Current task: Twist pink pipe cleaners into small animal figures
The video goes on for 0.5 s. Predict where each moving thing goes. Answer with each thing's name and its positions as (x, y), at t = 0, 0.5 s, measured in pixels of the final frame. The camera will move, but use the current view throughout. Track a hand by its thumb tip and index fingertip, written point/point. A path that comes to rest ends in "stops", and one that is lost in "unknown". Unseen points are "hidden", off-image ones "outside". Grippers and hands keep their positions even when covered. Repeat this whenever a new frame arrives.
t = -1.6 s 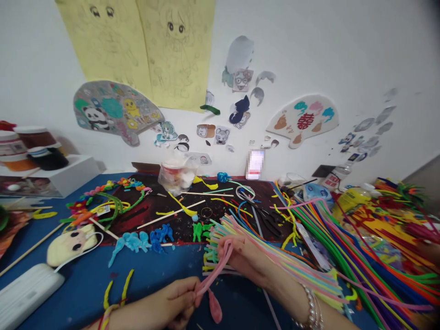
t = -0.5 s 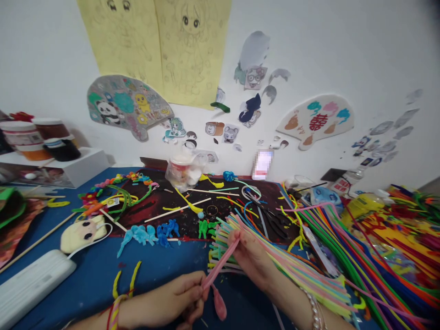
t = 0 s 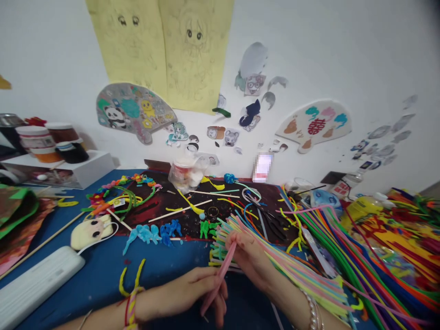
pink pipe cleaner: (221, 272) (221, 234)
left hand: (224, 276)/(228, 297) (227, 241)/(225, 254)
right hand: (238, 237)/(233, 245) (261, 224)/(257, 220)

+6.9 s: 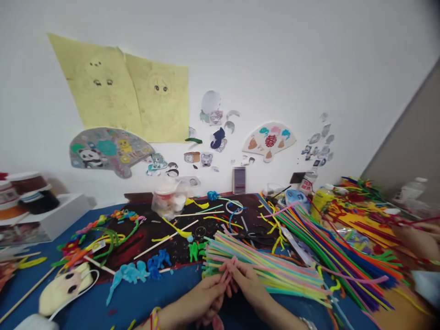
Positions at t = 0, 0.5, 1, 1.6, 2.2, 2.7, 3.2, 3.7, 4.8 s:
pink pipe cleaner: (228, 270) (229, 269) (229, 276) (227, 256) (226, 289) (227, 310) (228, 311) (225, 315) (214, 280)
pink pipe cleaner: hidden (231, 273) (220, 290) outside stops
left hand: (230, 280)/(226, 293) (225, 273)/(224, 290) (204, 303)/(206, 300) (208, 251)/(211, 250) (213, 260)/(217, 255) (227, 285)/(226, 281) (227, 281)/(227, 283) (223, 280)/(223, 283) (204, 280)/(205, 284)
right hand: (227, 263)/(220, 273) (236, 257)/(224, 260) (250, 252)/(237, 252) (251, 254)/(239, 258) (246, 270)/(236, 273) (227, 282)/(227, 283) (226, 283)/(226, 285) (224, 286)/(223, 286) (228, 291)/(222, 287)

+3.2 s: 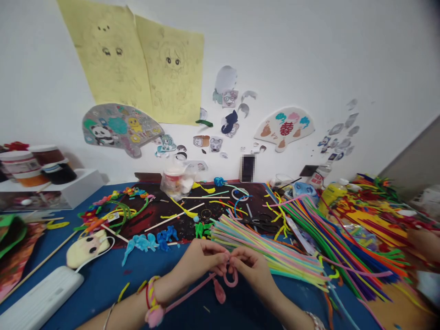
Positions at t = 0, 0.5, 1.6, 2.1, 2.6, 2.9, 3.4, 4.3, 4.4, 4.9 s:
pink pipe cleaner: (231, 282) (228, 285) (219, 256) (216, 255) (216, 256) (216, 255) (219, 251) (218, 254) (218, 255) (218, 259)
left hand: (232, 258)/(231, 259) (229, 256)/(228, 259) (209, 255)/(209, 258) (209, 253)/(209, 259) (209, 253)/(210, 258) (210, 253)/(210, 258) (215, 244)/(215, 249) (218, 244)/(219, 251) (216, 249)/(217, 252) (217, 251)/(217, 255)
right hand: (230, 259)/(230, 261) (228, 262)/(227, 262) (231, 266)/(226, 263) (231, 263)/(226, 255) (231, 263)/(224, 257) (231, 262)/(224, 257) (230, 261)/(224, 255) (225, 271)/(223, 264) (228, 267)/(224, 262) (227, 270)/(221, 265)

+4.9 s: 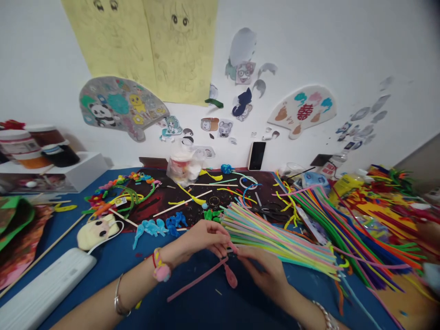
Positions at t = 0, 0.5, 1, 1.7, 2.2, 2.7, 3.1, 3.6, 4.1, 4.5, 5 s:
pink pipe cleaner: (233, 247) (234, 249) (223, 223) (199, 192) (199, 191) (201, 192) (210, 203) (213, 211) (214, 205) (223, 216) (225, 224)
black scissors: (267, 212) (267, 212) (268, 212) (231, 235) (217, 239) (221, 237) (224, 236) (224, 236) (271, 186) (260, 195) (282, 209)
left hand: (233, 240)/(232, 243) (231, 238)/(231, 244) (227, 227)/(226, 234) (202, 197)/(196, 199) (201, 196)/(200, 197) (201, 198)/(205, 202) (207, 208)/(210, 215) (208, 215)/(210, 222) (215, 213)/(217, 219) (223, 224)/(223, 230) (228, 227)/(227, 235)
right hand: (242, 258)/(236, 254) (245, 260)/(236, 257) (278, 214)/(269, 210) (243, 262)/(228, 265) (230, 255)/(219, 284) unknown

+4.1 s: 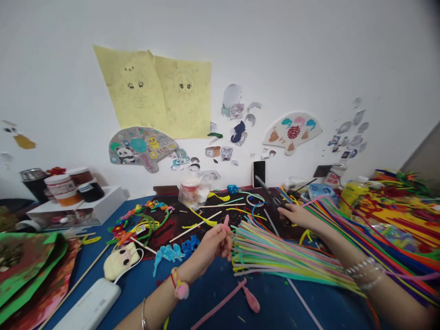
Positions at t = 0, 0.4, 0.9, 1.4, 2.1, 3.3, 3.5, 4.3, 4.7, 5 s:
pink pipe cleaner: (226, 223) (236, 233) (239, 241) (242, 249) (244, 242) (231, 242) (231, 244) (235, 241) stops
black scissors: (276, 202) (268, 211) (284, 220) stops
left hand: (229, 230)/(231, 236) (237, 240)/(238, 246) (241, 243)/(242, 253) (239, 252)/(248, 257) (240, 242)/(244, 254) (232, 235)/(231, 247) (231, 234)/(230, 248) (235, 240)/(237, 237) (238, 241)/(240, 238) (239, 242)/(241, 241)
right hand: (277, 211)/(280, 216) (264, 215)/(268, 221) (242, 232)/(238, 242) (247, 242)/(246, 246) (257, 244)/(249, 241) (237, 246)/(230, 248) (239, 245)/(227, 248) (236, 244)/(229, 249) (238, 244)/(232, 252) (238, 244)/(233, 254)

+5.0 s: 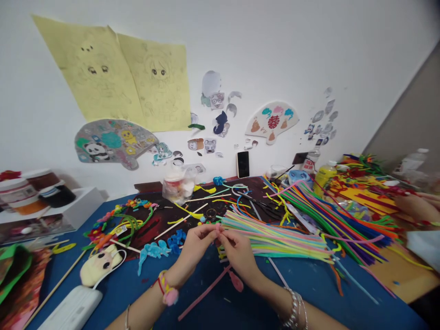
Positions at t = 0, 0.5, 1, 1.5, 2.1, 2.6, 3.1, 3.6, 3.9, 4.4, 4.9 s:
pink pipe cleaner: (219, 230) (210, 225) (211, 224) (218, 230) (221, 237) (225, 236) (225, 235) (223, 236) (223, 239) (225, 236) (227, 238)
pink pipe cleaner: (204, 293) (194, 300) (232, 223) (225, 225) (216, 231) (222, 233) (224, 232) (223, 231) (224, 232) (228, 232) (236, 231)
left hand: (221, 231)/(223, 230) (213, 224)/(216, 223) (212, 224)/(212, 226) (221, 231)/(216, 227) (226, 242)/(222, 239) (229, 237)/(230, 236) (225, 233)/(232, 242) (225, 239)/(228, 250) (225, 241)/(228, 251) (224, 234)/(226, 234) (224, 239)/(228, 239)
right hand: (221, 233)/(216, 244) (202, 295)/(199, 293) (234, 228)/(232, 230) (230, 231)/(229, 234) (223, 235)/(221, 241) (225, 230)/(222, 237) (226, 230)/(223, 232) (226, 232)/(224, 234) (225, 234)/(223, 236) (229, 230)/(226, 234) (228, 230)/(226, 233)

